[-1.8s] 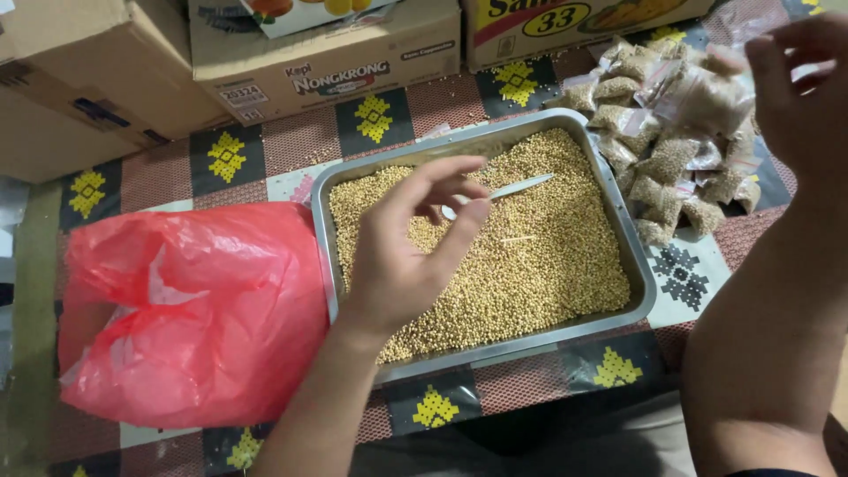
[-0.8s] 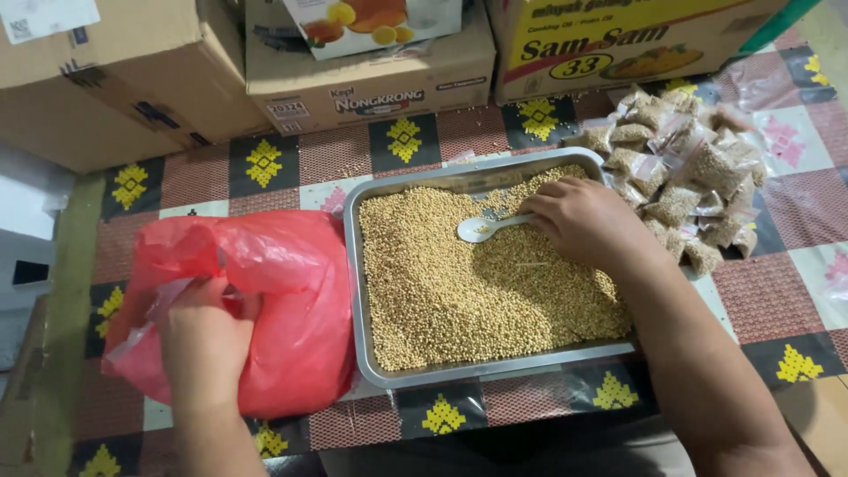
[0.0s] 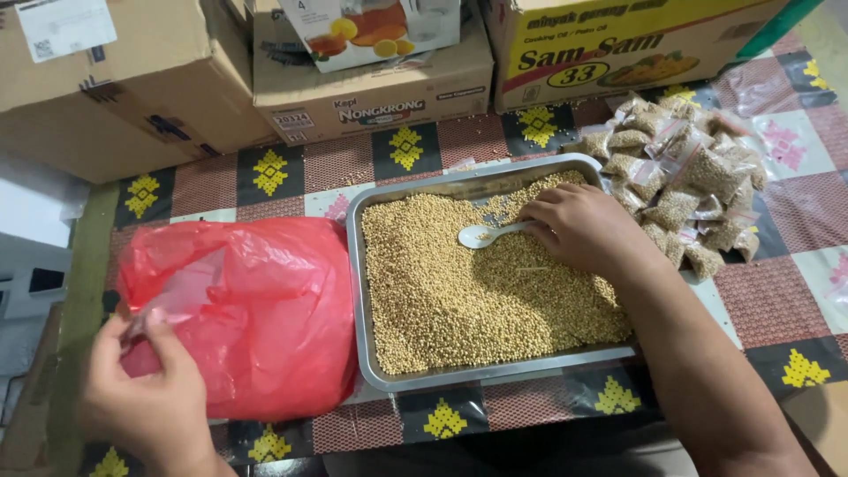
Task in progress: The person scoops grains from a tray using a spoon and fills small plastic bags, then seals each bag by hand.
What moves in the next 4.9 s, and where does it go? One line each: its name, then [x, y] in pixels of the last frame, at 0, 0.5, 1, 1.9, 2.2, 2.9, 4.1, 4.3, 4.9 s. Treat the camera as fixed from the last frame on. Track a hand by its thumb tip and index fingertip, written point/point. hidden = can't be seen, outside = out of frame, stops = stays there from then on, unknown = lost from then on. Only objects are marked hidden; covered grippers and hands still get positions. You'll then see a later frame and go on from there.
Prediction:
small clear zip bag: [148, 322] [172, 324] [166, 327] [422, 216] [497, 196] [502, 205] [512, 227] [509, 233] [490, 227]
left hand: [159, 321]/[147, 325] [194, 308]/[180, 310] [179, 327]/[151, 329] [418, 225]/[413, 204] [495, 209]/[490, 189] [467, 208]/[457, 179] [522, 255]/[511, 209] [521, 257]/[510, 214] [511, 243]/[493, 213]
right hand: [522, 230]/[525, 213] [522, 231]/[527, 215] [522, 231]/[527, 214] [522, 220]/[522, 203] [519, 215]/[529, 184] [528, 213]/[537, 216] [517, 242]/[530, 237] [521, 235]/[530, 241] [521, 227]/[507, 223]

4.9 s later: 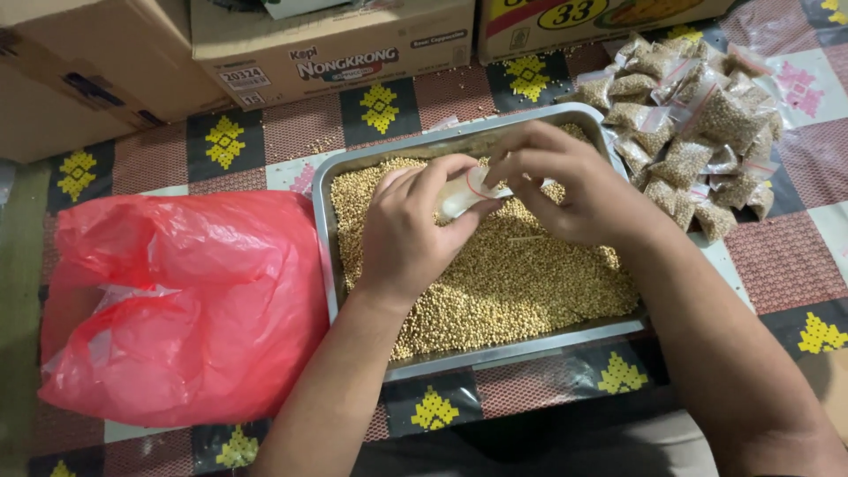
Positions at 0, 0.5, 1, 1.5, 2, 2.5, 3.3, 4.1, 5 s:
white plastic spoon: [489, 195] [489, 195] [490, 201] [499, 159] [503, 211] [508, 165] [494, 170] [497, 158] [489, 218]
small clear zip bag: [473, 189] [443, 174] [415, 147] [430, 151] [445, 166] [450, 185] [441, 162] [454, 186] [440, 172]
left hand: [499, 207]/[476, 172] [463, 175]/[444, 151] [439, 155]/[410, 124] [448, 162]/[427, 136] [460, 176]/[443, 148] [454, 198]/[451, 167] [455, 177]/[440, 144] [452, 203]/[448, 162] [457, 191]/[444, 153]
right hand: [509, 189]/[493, 184] [518, 174]/[507, 155] [513, 199]/[503, 180] [527, 173]/[518, 163] [524, 207]/[495, 209] [547, 153]/[527, 157] [530, 167]/[508, 169] [535, 153]/[521, 155] [508, 213]/[498, 209]

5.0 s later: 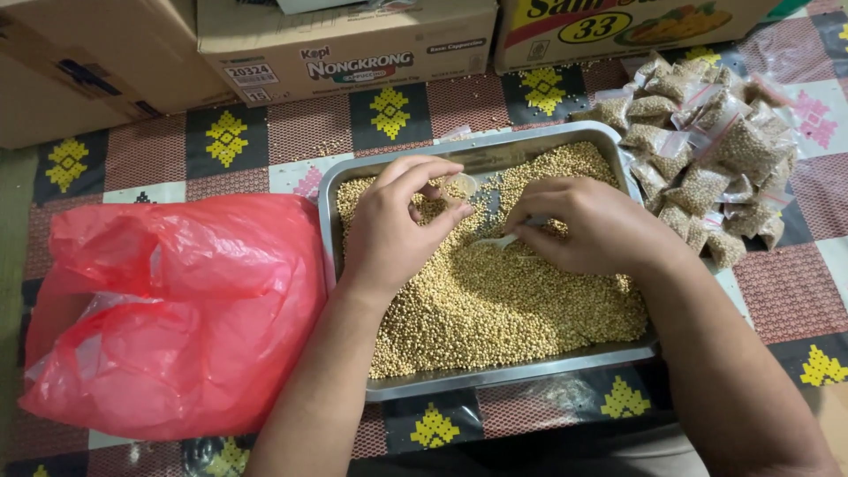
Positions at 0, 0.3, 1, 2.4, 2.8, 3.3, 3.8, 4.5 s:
white plastic spoon: [504, 240] [512, 214] [527, 160] [521, 160] [472, 226] stops
small clear zip bag: [456, 189] [459, 200] [466, 204] [469, 201] [483, 203] [491, 213] [493, 225] [500, 227]
left hand: [472, 210]/[460, 170] [468, 217]/[464, 178] [483, 224]/[469, 185] [473, 210]/[468, 162] [478, 207]/[485, 170] [480, 206]/[477, 177] [491, 214]/[489, 175] [497, 229]/[496, 197]
right hand: [521, 234]/[511, 228] [552, 198]/[535, 199] [566, 155]/[563, 152] [554, 159]/[552, 150] [511, 211]/[512, 186] [518, 203]/[525, 197] [514, 218]/[519, 211] [525, 215]/[525, 211]

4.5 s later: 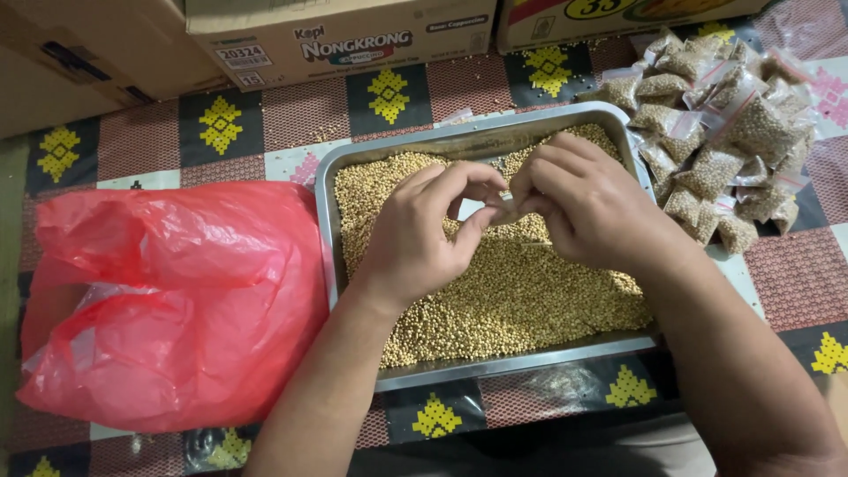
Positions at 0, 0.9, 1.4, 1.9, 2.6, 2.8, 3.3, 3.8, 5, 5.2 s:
white plastic spoon: [472, 208] [472, 208] [472, 208] [472, 208] [472, 208] [472, 208] [472, 208] [514, 203] [516, 190] [513, 193]
small clear zip bag: [502, 209] [498, 210] [496, 211] [500, 209] [500, 210] [521, 172] [687, 83] [679, 83] stops
small clear zip bag: hidden hidden hidden hidden hidden hidden hidden hidden [130, 296] [91, 300]
left hand: [500, 214]/[498, 180] [501, 215]/[508, 183] [488, 197]/[480, 159] [518, 230]/[502, 168] [516, 242]/[502, 198] [501, 214]/[488, 170] [505, 204]/[487, 159] [470, 234]/[444, 185] [161, 291]/[135, 256] [116, 307]/[88, 287]
right hand: [528, 200]/[529, 196] [515, 224]/[514, 212] [520, 215]/[523, 210] [526, 209]/[531, 205] [531, 195]/[532, 199] [559, 150]/[556, 151] [749, 84]/[730, 83] [543, 197]/[540, 172] [535, 193]/[543, 179] [536, 191]/[543, 177]

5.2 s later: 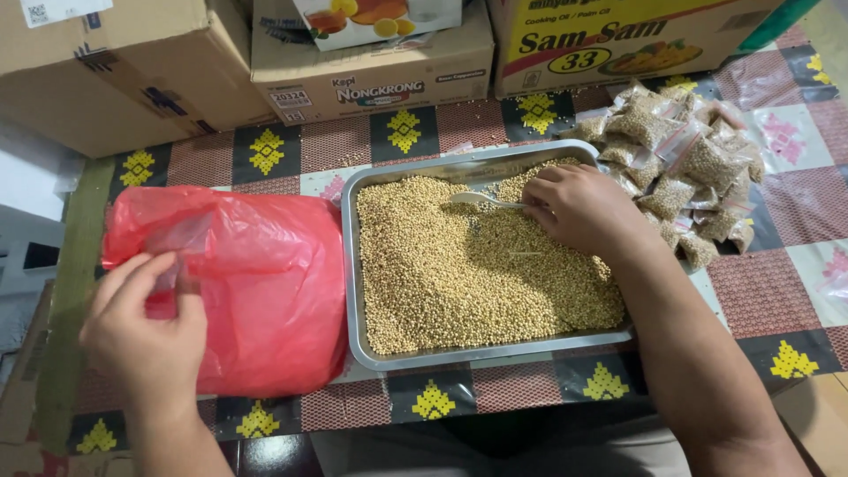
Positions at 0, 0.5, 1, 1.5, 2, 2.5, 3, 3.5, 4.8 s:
small clear zip bag: [168, 276] [145, 285] [461, 158] [462, 179] [498, 189] [484, 197] [473, 198] [478, 206] [486, 198]
left hand: [185, 283]/[168, 265] [161, 287]/[108, 278] [463, 175]/[436, 161] [460, 189]/[451, 139] [488, 208]/[487, 185] [482, 198]/[478, 178] [486, 201]/[475, 196] [479, 207]/[482, 184] [486, 204]/[478, 186]
right hand: [522, 208]/[529, 197] [521, 206]/[528, 196] [522, 204]/[531, 196] [509, 213]/[517, 192] [515, 199]/[518, 187] [514, 200]/[518, 192] [508, 207]/[515, 188] [502, 227]/[495, 207] [516, 203]/[515, 196]

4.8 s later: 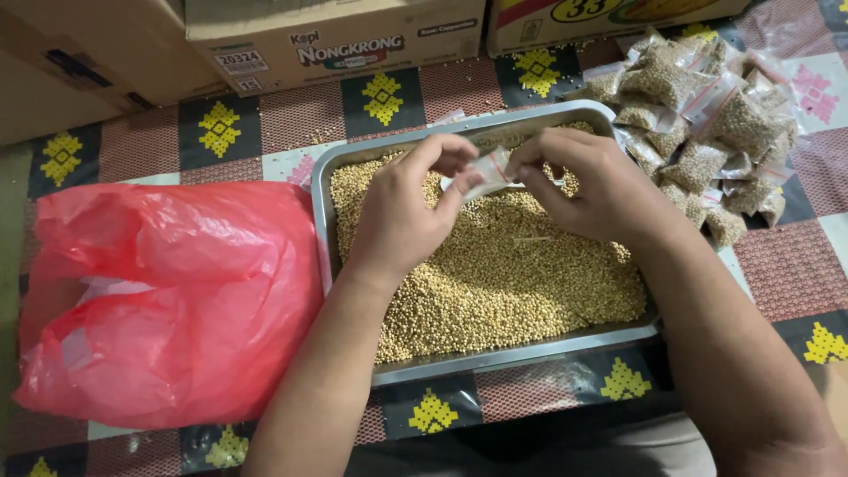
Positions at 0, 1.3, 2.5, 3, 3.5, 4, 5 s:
white plastic spoon: [510, 186] [496, 179] [513, 179] [508, 148] [533, 151] [512, 214] [530, 146]
small clear zip bag: [485, 174] [431, 142] [455, 178] [455, 184] [451, 160] [449, 156] [464, 171]
left hand: [486, 182]/[475, 159] [451, 142]/[426, 111] [462, 190]/[460, 153] [470, 190]/[451, 153] [464, 169]/[448, 147] [464, 167]/[444, 150] [475, 181]/[461, 131]
right hand: [522, 179]/[519, 170] [520, 184]/[532, 170] [571, 152]/[564, 157] [572, 127]/[577, 136] [573, 126]/[579, 129] [518, 199]/[517, 199] [580, 121]/[588, 127]

